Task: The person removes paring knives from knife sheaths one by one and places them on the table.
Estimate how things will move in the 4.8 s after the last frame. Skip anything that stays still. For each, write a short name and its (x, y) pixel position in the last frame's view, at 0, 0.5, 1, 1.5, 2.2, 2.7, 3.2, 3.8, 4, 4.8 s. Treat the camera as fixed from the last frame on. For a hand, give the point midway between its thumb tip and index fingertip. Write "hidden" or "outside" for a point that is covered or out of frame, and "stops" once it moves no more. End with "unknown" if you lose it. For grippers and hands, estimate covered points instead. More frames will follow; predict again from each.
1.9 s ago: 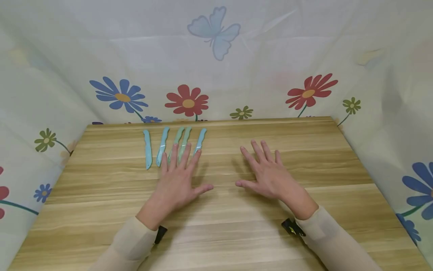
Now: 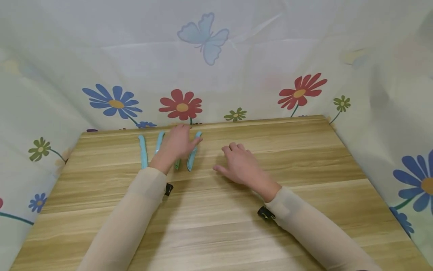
blue-handled paring knife: (196, 145) (196, 145) (195, 148) (197, 149) (201, 150) (203, 148) (207, 142) (210, 140) (212, 141) (213, 147)
blue knife sheath: (191, 162) (191, 162) (192, 162) (199, 160) (207, 160) (211, 157) (218, 149) (225, 144) stops
left hand: (193, 134) (193, 134) (194, 135) (192, 137) (191, 140) (192, 136) (192, 134) (191, 132) (191, 134) (192, 145)
right hand: (215, 158) (207, 158) (202, 159) (202, 160) (206, 165) (210, 162) (217, 154) (224, 149) (227, 147) (229, 147)

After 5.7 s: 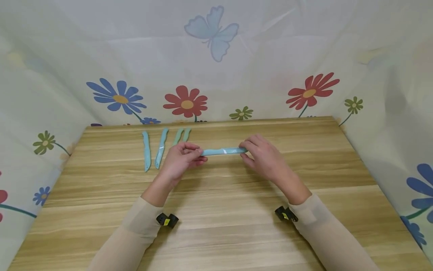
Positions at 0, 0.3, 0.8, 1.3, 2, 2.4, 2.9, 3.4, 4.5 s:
blue knife sheath: (235, 151) (234, 151) (232, 151) (232, 151) (230, 151) (226, 153) (226, 155) (227, 158) (228, 159)
left hand: (197, 149) (201, 147) (210, 153) (208, 152) (207, 152) (208, 154) (209, 154) (209, 159) (209, 160)
right hand: (236, 152) (235, 151) (233, 152) (232, 152) (228, 152) (222, 154) (224, 154) (224, 158) (225, 159)

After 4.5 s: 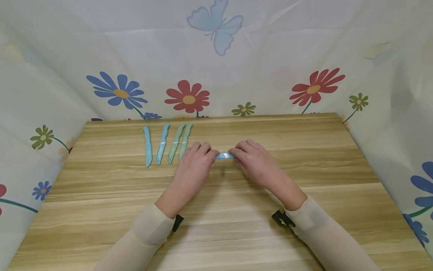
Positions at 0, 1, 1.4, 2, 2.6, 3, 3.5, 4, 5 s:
blue knife sheath: (231, 156) (233, 155) (234, 154) (234, 154) (235, 154) (235, 154) (236, 154) stops
left hand: (211, 156) (209, 156) (208, 156) (208, 155) (207, 155) (206, 154) (205, 153) (203, 152) (201, 152)

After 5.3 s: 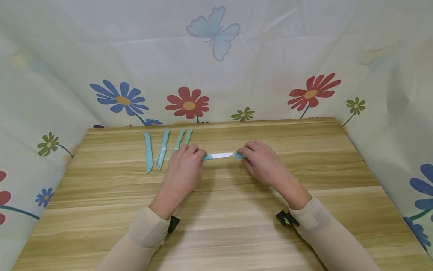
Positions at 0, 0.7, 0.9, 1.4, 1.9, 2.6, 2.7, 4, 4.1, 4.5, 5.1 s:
blue-handled paring knife: (212, 156) (212, 154) (212, 153) (218, 153) (232, 152) (249, 151) (250, 151) (260, 157) (260, 157) (261, 159) (263, 160)
blue knife sheath: (239, 155) (242, 154) (243, 153) (250, 151) (261, 151) (268, 152) (269, 153) (270, 160) (270, 160) (271, 162) (271, 164)
left hand: (200, 156) (199, 155) (200, 155) (206, 157) (220, 158) (237, 160) (239, 160) (250, 163) (251, 164) (252, 166) (253, 167)
right hand: (235, 156) (237, 155) (238, 154) (244, 152) (252, 152) (261, 153) (261, 154) (264, 163) stops

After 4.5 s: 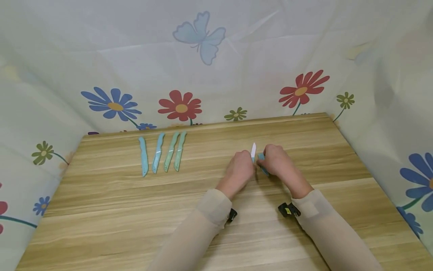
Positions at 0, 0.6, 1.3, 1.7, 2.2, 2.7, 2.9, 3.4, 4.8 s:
green paring knife with sheath: (180, 151) (180, 151) (180, 151) (180, 151) (180, 151) (180, 151) (180, 151) (179, 159) (195, 152)
left hand: (246, 165) (247, 166) (237, 154) (220, 152) (200, 145) (184, 138) stops
right hand: (257, 161) (257, 161) (250, 150) (242, 150) (226, 153) (205, 159) (200, 160) (198, 161) (199, 166)

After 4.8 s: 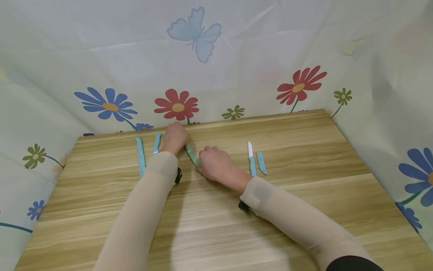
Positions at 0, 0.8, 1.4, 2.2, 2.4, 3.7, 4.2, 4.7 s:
green paring knife with sheath: (191, 153) (193, 148) (198, 144) (205, 146) (206, 147) (207, 148) (207, 150) (201, 153)
left hand: (179, 138) (179, 138) (180, 129) (185, 138) (186, 141) (191, 147) (203, 150) (205, 153)
right hand: (197, 166) (202, 161) (211, 153) (225, 145) (227, 145) (230, 150) (229, 150) (226, 151)

